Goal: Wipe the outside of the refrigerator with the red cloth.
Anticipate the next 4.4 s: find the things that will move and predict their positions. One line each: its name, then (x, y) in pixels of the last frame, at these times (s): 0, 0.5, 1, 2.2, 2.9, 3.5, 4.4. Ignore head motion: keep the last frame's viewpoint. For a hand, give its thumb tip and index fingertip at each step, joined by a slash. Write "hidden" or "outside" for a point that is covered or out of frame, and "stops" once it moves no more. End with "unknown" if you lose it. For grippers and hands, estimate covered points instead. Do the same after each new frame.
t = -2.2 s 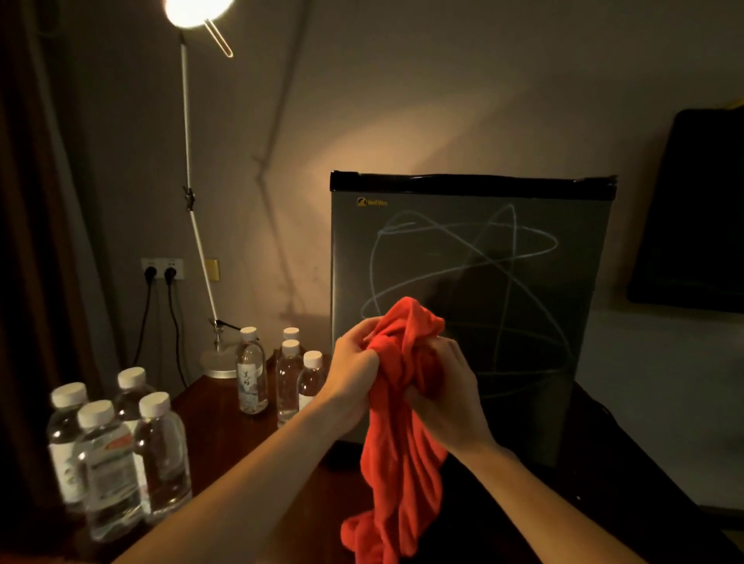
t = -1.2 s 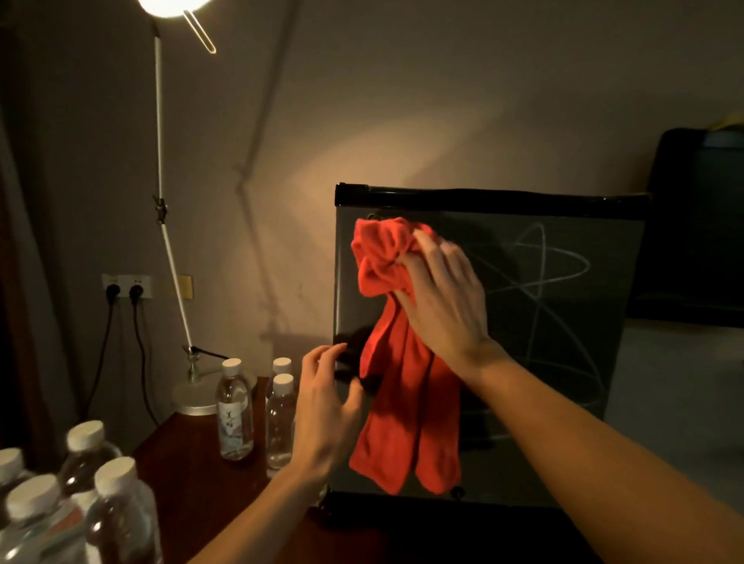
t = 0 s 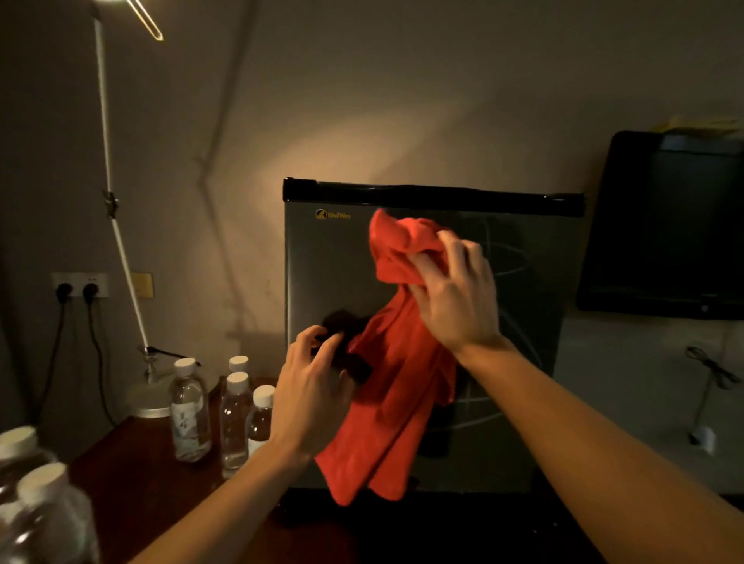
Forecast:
red cloth: (395, 349) (408, 360) (510, 387) (405, 419) (385, 498) (405, 470) (505, 482)
left hand: (353, 375)/(341, 335) (361, 366)/(355, 321) (362, 364)/(356, 320) (321, 407)/(320, 372) (303, 420)/(303, 403) (331, 431)/(332, 407) (426, 426)/(426, 397)
right hand: (417, 275)/(415, 244) (415, 300)/(403, 274) (497, 266)/(498, 233) (376, 339)/(361, 323) (352, 435)/(348, 433) (412, 410)/(397, 398) (497, 439)/(481, 432)

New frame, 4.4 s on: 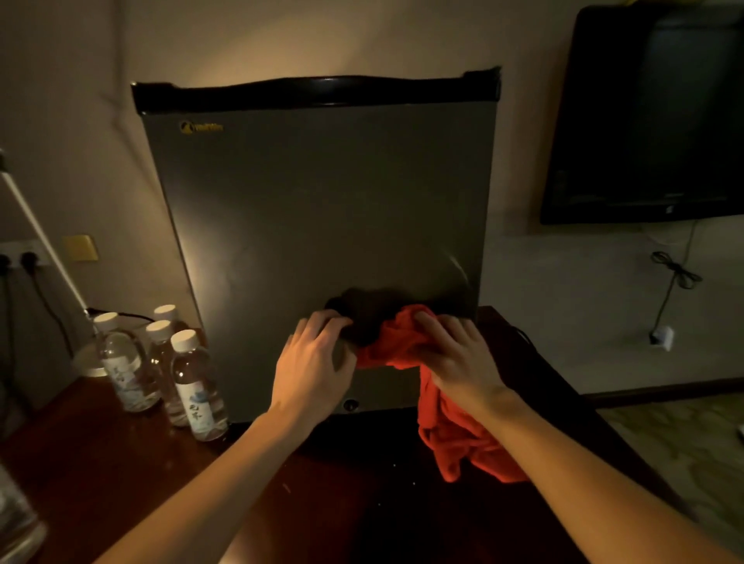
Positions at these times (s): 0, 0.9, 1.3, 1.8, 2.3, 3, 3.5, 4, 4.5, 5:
red cloth: (432, 393) (436, 348) (386, 353) (327, 353) (431, 385) (537, 404) (541, 325) (558, 235) (593, 186) (590, 173)
left hand: (347, 350)/(348, 322) (347, 357)/(344, 320) (307, 357)/(302, 321) (280, 348)/(278, 313) (347, 357)/(345, 317) (499, 382)/(493, 347) (502, 293)/(480, 274) (542, 248)/(509, 218) (545, 211)/(506, 194) (534, 184)/(500, 182)
right hand: (427, 355)/(410, 351) (429, 255)/(417, 236) (352, 265)/(344, 264) (312, 276)/(311, 277) (458, 323)/(422, 280) (542, 322)/(542, 289) (538, 264)/(532, 240) (537, 209)/(535, 180) (569, 158)/(549, 146) (559, 141)/(537, 138)

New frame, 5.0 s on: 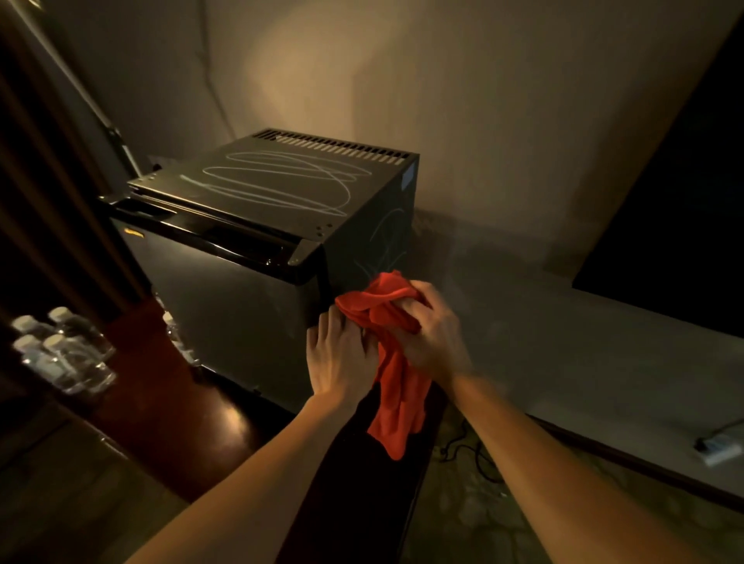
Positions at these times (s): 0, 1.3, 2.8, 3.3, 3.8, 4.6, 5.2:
red cloth: (395, 358) (396, 272) (399, 289) (366, 339) (395, 307) (395, 286) (395, 290)
left hand: (369, 333)/(353, 313) (348, 335)/(334, 323) (350, 326)/(332, 309) (349, 337)/(330, 332) (369, 318)/(353, 308) stops
right hand: (382, 317)/(385, 295) (399, 218)/(401, 202) (398, 245)/(395, 235) (336, 314)/(328, 313) (393, 281)/(384, 276) (401, 284)/(397, 279) (396, 287)/(395, 280)

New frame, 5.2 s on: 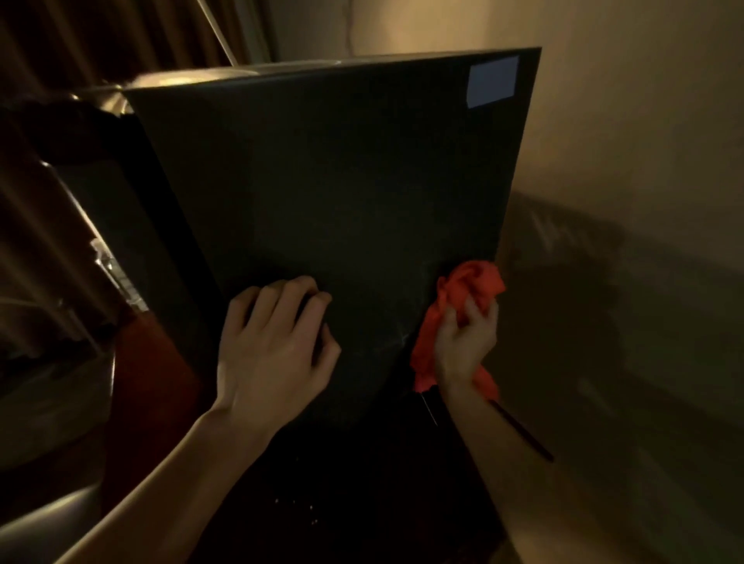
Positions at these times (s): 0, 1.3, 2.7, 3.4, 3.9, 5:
red cloth: (448, 312) (345, 372) (72, 111) outside (164, 22) (330, 91)
left hand: (323, 329)/(317, 298) (287, 386)/(266, 342) outside outside outside (233, 20)/(254, 6)
right hand: (448, 308)/(455, 298) (333, 384)/(326, 359) outside outside outside (307, 45)/(373, 28)

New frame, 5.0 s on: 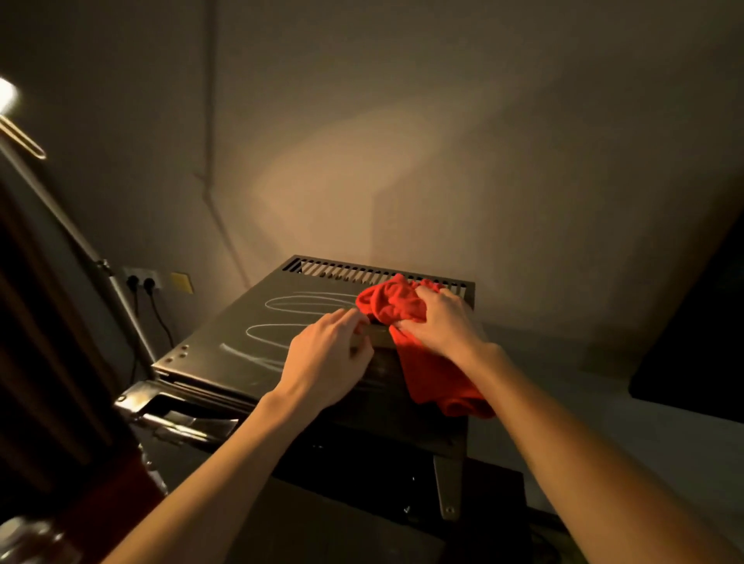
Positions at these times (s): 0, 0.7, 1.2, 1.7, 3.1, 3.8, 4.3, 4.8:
red cloth: (413, 349) (406, 368) (350, 377) (354, 322) (306, 297) (266, 298) (309, 317) (226, 371)
left hand: (367, 338)/(369, 321) (352, 359)/(352, 353) (308, 351)/(310, 335) (273, 306)/(278, 293) (232, 294)/(232, 294) (202, 292)/(202, 293) (233, 291)/(235, 289) (237, 291)/(236, 293)
right hand: (391, 326)/(412, 298) (390, 338)/(410, 315) (357, 386)/(360, 362) (336, 322)/(364, 296) (279, 303)/(307, 277) (255, 305)/(273, 296) (308, 332)/(319, 308) (229, 403)/(251, 385)

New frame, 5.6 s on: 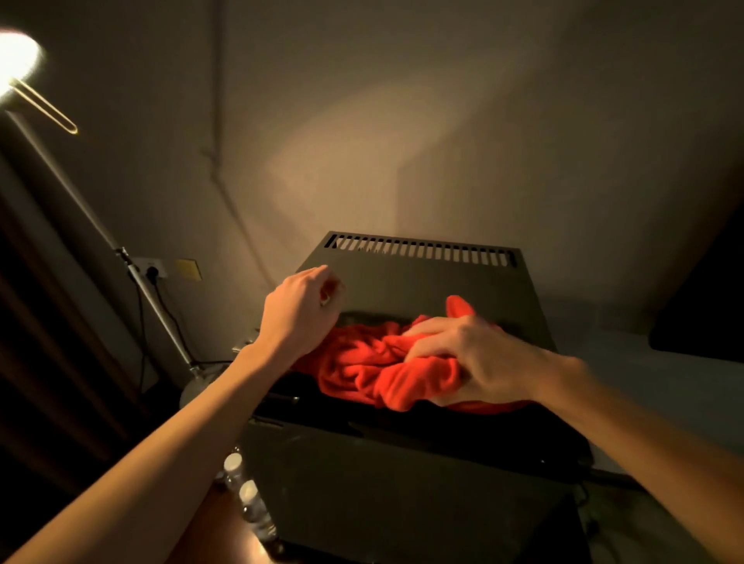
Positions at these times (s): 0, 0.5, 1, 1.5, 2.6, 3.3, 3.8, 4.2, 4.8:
red cloth: (389, 370) (386, 339) (300, 324) (162, 341) (200, 349) (198, 355) (209, 357) (231, 348) (280, 329)
left hand: (339, 286)/(336, 286) (339, 301)/(333, 303) (242, 301)/(242, 305) (124, 311)/(142, 324) (195, 348)/(210, 321) (191, 352)/(213, 362) (191, 383)/(225, 343) (236, 368)/(273, 353) (276, 339)/(293, 324)
right hand: (425, 400)/(406, 372) (383, 357)/(385, 334) (303, 336)/(316, 320) (145, 355)/(164, 325) (218, 292)/(216, 281) (190, 371)/(204, 340) (222, 345)/(225, 326) (201, 334)/(244, 312) (252, 320)/(267, 298)

